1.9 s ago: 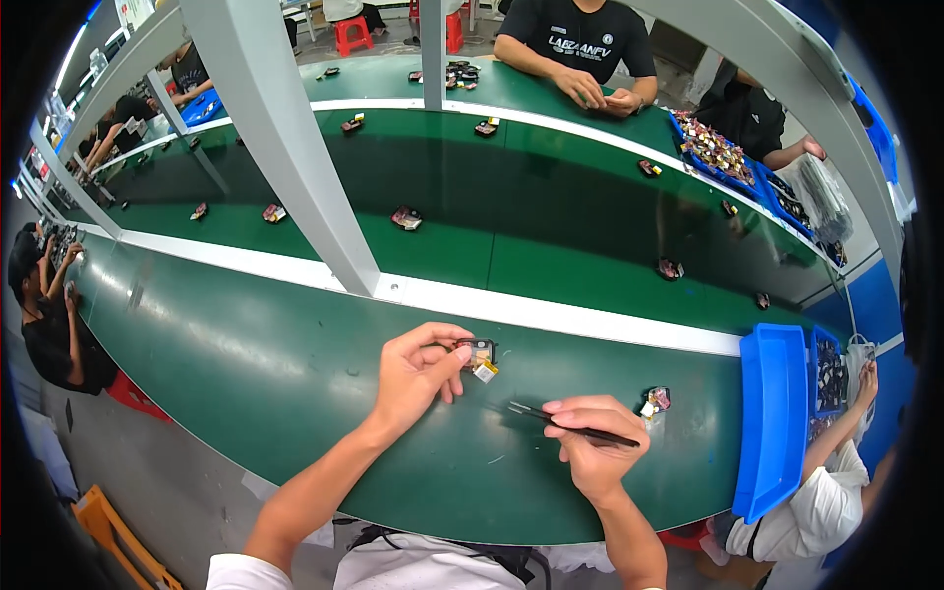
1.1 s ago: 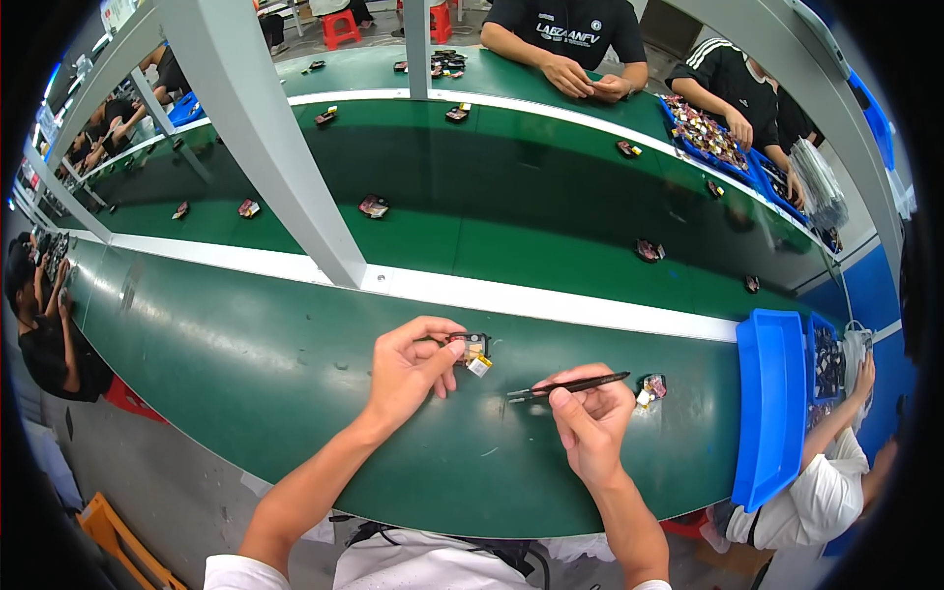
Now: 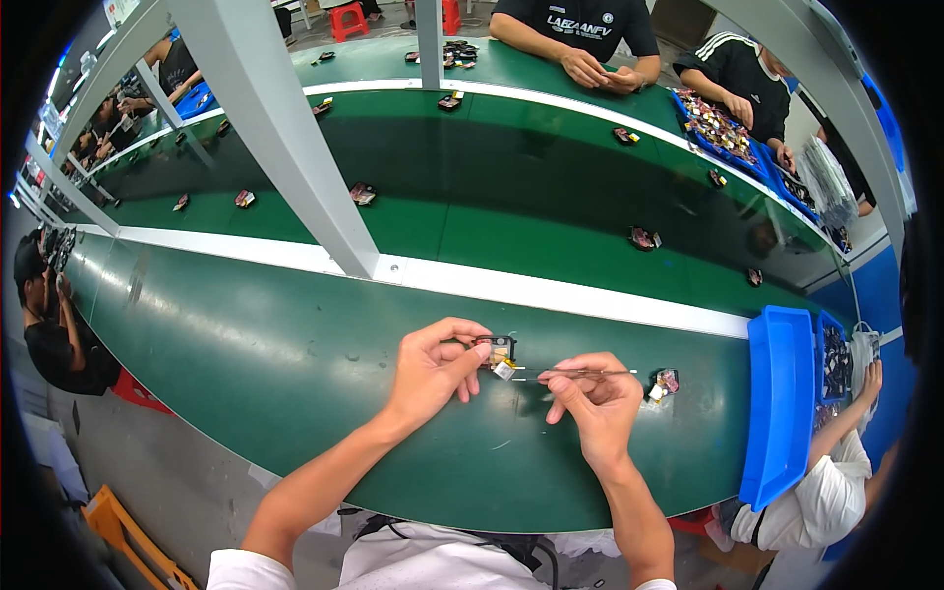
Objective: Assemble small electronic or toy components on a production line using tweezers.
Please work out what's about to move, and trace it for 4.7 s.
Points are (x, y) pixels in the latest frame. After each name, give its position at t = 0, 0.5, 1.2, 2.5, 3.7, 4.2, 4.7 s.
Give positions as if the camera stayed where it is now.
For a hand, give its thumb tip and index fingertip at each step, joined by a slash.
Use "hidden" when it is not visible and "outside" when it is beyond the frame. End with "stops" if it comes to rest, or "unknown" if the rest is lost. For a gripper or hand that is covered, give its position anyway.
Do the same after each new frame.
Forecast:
black tweezers: (575, 373) (570, 380) (564, 372) (569, 368) (572, 388) (572, 383) (563, 392)
small black electronic module with battery: (499, 354) (509, 365) stops
left hand: (485, 349)/(488, 338) (498, 361)/(500, 348) (503, 370)/(505, 354) (510, 372)/(512, 357) (506, 365)/(512, 355) stops
right hand: (553, 377)/(559, 363) (540, 381)/(552, 374) (538, 372)/(548, 368) (548, 370)/(553, 364) (534, 386)/(546, 382) (538, 382)/(550, 378) (528, 391)/(542, 386)

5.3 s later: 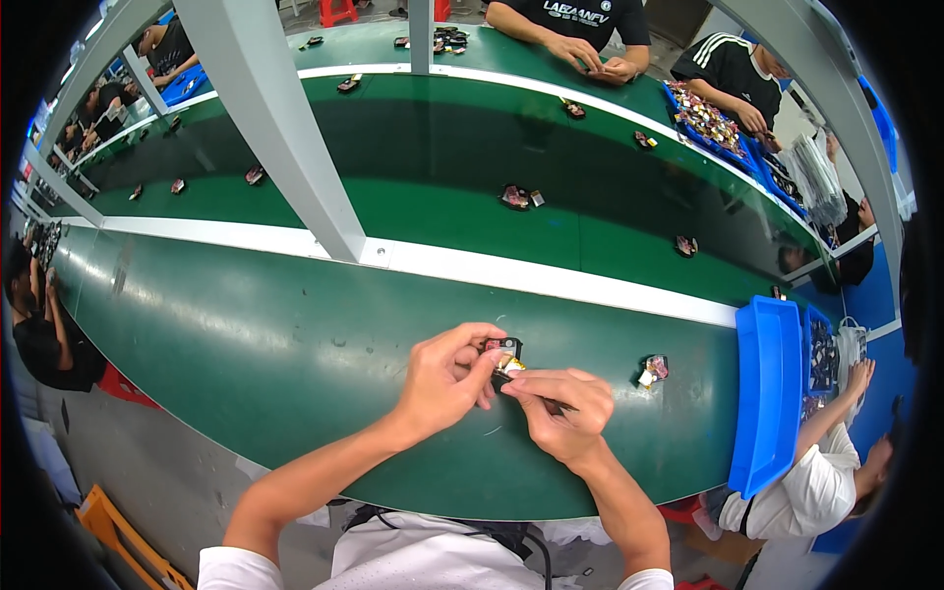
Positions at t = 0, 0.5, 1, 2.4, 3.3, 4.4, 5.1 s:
black tweezers: (540, 395) (573, 355) (541, 367) (561, 360) (559, 352) (563, 368) (559, 370)
small black electronic module with battery: (504, 358) (441, 206) (393, 185) stops
small black electronic module with battery: (518, 196) (518, 196) (499, 195) (508, 348) (513, 352) stops
left hand: (497, 356)/(502, 338) (436, 199)/(437, 193) (479, 181)/(466, 180) (492, 347)/(497, 331) (499, 355)/(506, 335) stops
right hand: (512, 382)/(520, 387) (543, 350)/(562, 345) (515, 363)/(530, 358) (532, 361)/(544, 354) (539, 356)/(544, 348) (533, 368)/(544, 364) (527, 370)/(538, 364)

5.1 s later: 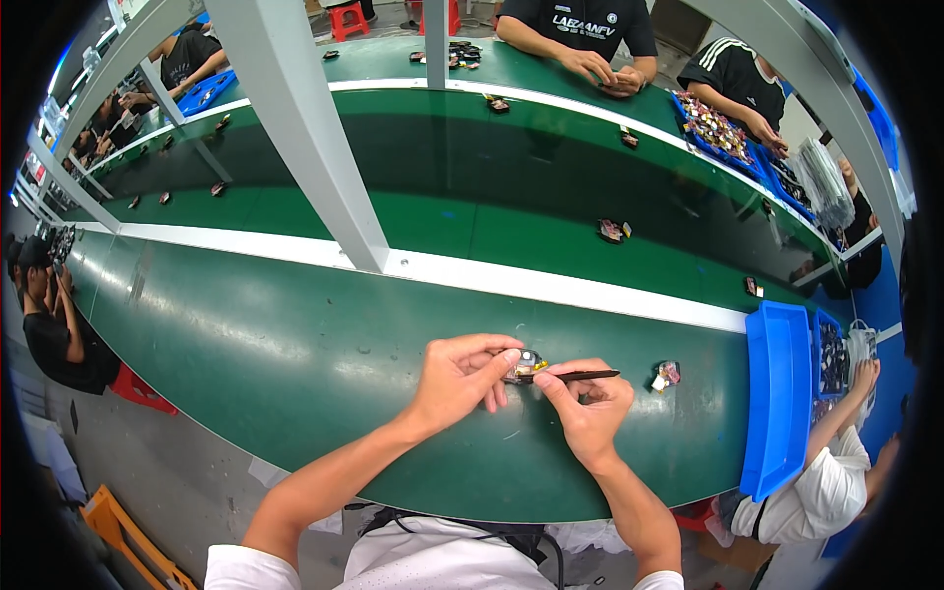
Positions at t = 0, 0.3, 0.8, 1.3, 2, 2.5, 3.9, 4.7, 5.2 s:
black tweezers: (569, 376) (565, 380) (560, 397) (539, 409) (573, 367) (557, 370) (570, 362) (575, 358) (581, 354)
small black electronic module with battery: (522, 366) (523, 364) (525, 369) (519, 374) (487, 204) (422, 188) stops
small black electronic module with battery: (612, 230) (612, 230) (612, 230) (612, 230) (612, 230) (603, 227) (538, 350) (547, 355) (549, 357)
left hand: (512, 356)/(520, 348) (509, 351)/(518, 343) (513, 355)/(520, 344) (510, 373)/(514, 355) (460, 202)/(452, 197) (548, 205)/(528, 214) (510, 347)/(511, 332) (519, 354)/(520, 339) (523, 355)/(524, 340)
right hand: (539, 377)/(549, 371) (539, 377)/(550, 371) (529, 389)/(538, 387) (522, 401)/(517, 399) (550, 359)/(564, 358) (539, 364)/(552, 363) (546, 361)/(555, 353) (552, 360)/(557, 353) (559, 358)/(563, 350)

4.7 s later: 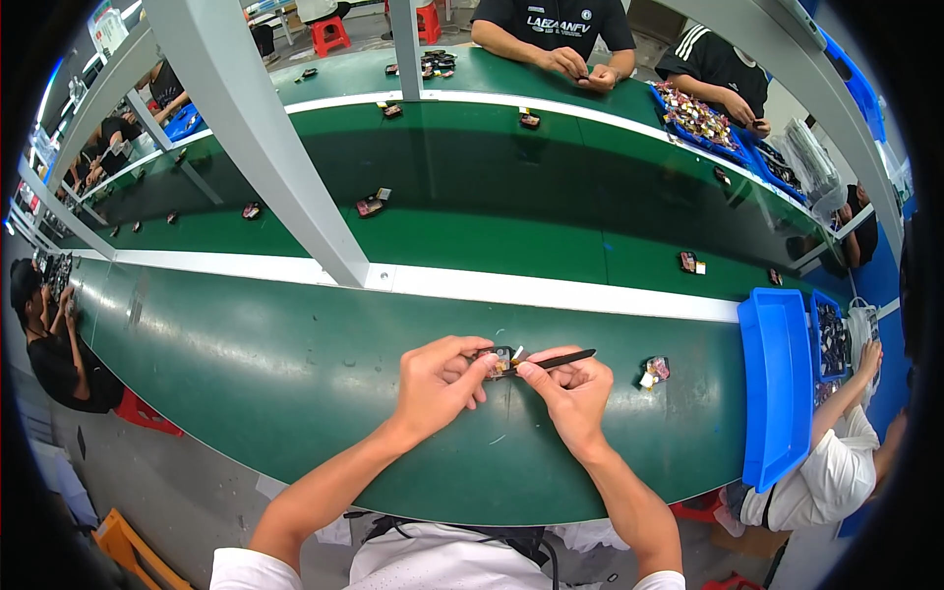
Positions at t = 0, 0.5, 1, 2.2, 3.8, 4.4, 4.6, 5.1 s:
black tweezers: (549, 363) (554, 359) (561, 359) (569, 378) (589, 382) (574, 411) (577, 407) (576, 385)
small black electronic module with battery: (500, 361) (504, 362) (508, 363) (521, 362) (540, 363) (541, 370) (539, 367) (465, 205)
left hand: (489, 361)/(490, 346) (493, 362)/(495, 347) (497, 354)/(500, 345) (508, 360)/(513, 343) (530, 358)/(537, 345) (540, 365)/(540, 349) (539, 364)/(539, 351) (455, 200)/(440, 185)
right hand: (524, 367)/(529, 359) (531, 364)/(535, 355) (536, 361)/(541, 356) (538, 375)/(548, 370) (557, 383)/(567, 375) (558, 399)/(557, 397) (557, 395)/(560, 394) (556, 376)/(569, 375)

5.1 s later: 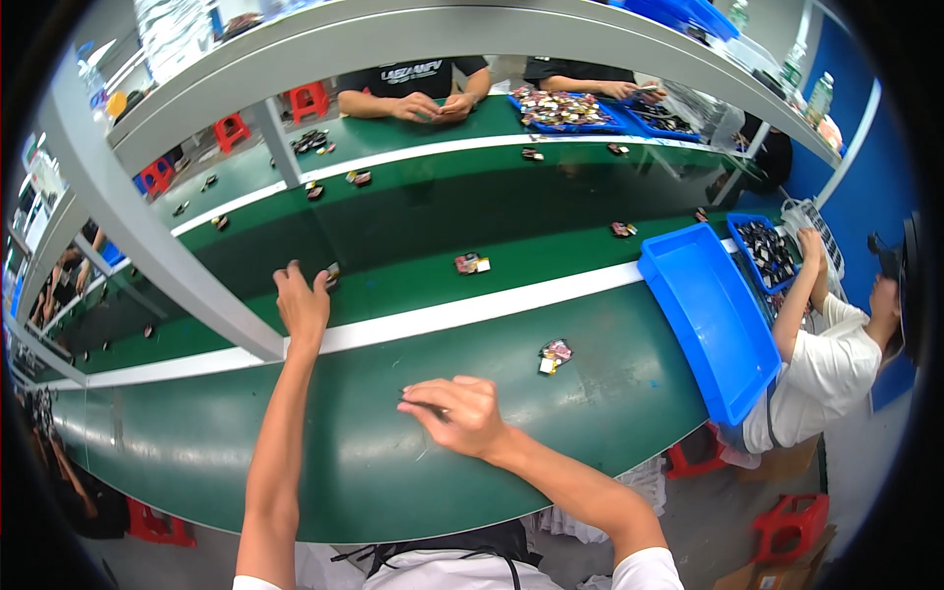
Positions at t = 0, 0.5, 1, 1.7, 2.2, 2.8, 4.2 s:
black tweezers: (426, 407) (422, 418) (417, 428) (446, 401) (468, 380) (495, 380) (529, 363)
small black electronic module with battery: (555, 357) (554, 367) (542, 359) (545, 345) (413, 366) (448, 385) (488, 383)
left hand: (316, 274)/(301, 265) (571, 356)/(585, 348) (546, 348)/(531, 336) (547, 344)/(532, 338) (400, 364)/(401, 356) (432, 382)/(433, 373) (475, 386)/(477, 369)
right hand: (407, 403)/(414, 400) (417, 421)/(416, 412) (415, 426)/(413, 418) (424, 428)/(420, 420) (442, 389)/(449, 381) (472, 385)/(481, 377) (507, 374)/(511, 366)

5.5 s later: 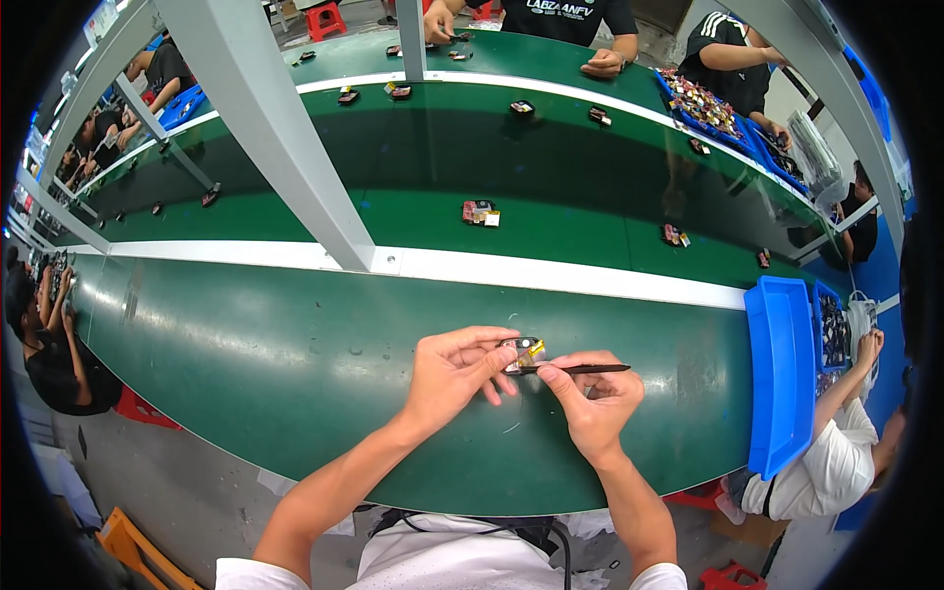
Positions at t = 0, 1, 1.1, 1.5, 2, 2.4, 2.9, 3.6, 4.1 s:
black tweezers: (578, 369) (579, 374) (585, 366) (578, 373) (569, 396) (549, 412) (619, 345) (629, 352) (639, 346)
small black electronic module with battery: (522, 355) (534, 353) (536, 351) (539, 353) (543, 353) (553, 355) (572, 221) stops
small black electronic module with battery: (481, 214) (481, 214) (481, 214) (481, 214) (481, 214) (481, 214) (481, 214) (574, 293) (634, 350)
left hand: (510, 350)/(517, 335) (518, 345)/(524, 332) (518, 345)/(524, 332) (520, 344)/(527, 333) (525, 347)/(531, 332) (533, 345)/(532, 333) (550, 201)/(532, 194) (442, 188)/(437, 180) (553, 318)/(548, 319)
right hand: (544, 367)/(556, 365) (549, 371)/(561, 367) (551, 367)/(564, 362) (545, 373)/(558, 366) (545, 381)/(550, 380) (550, 391)/(537, 386) (598, 337)/(615, 333) (612, 342)/(627, 342) (625, 349)/(627, 342)

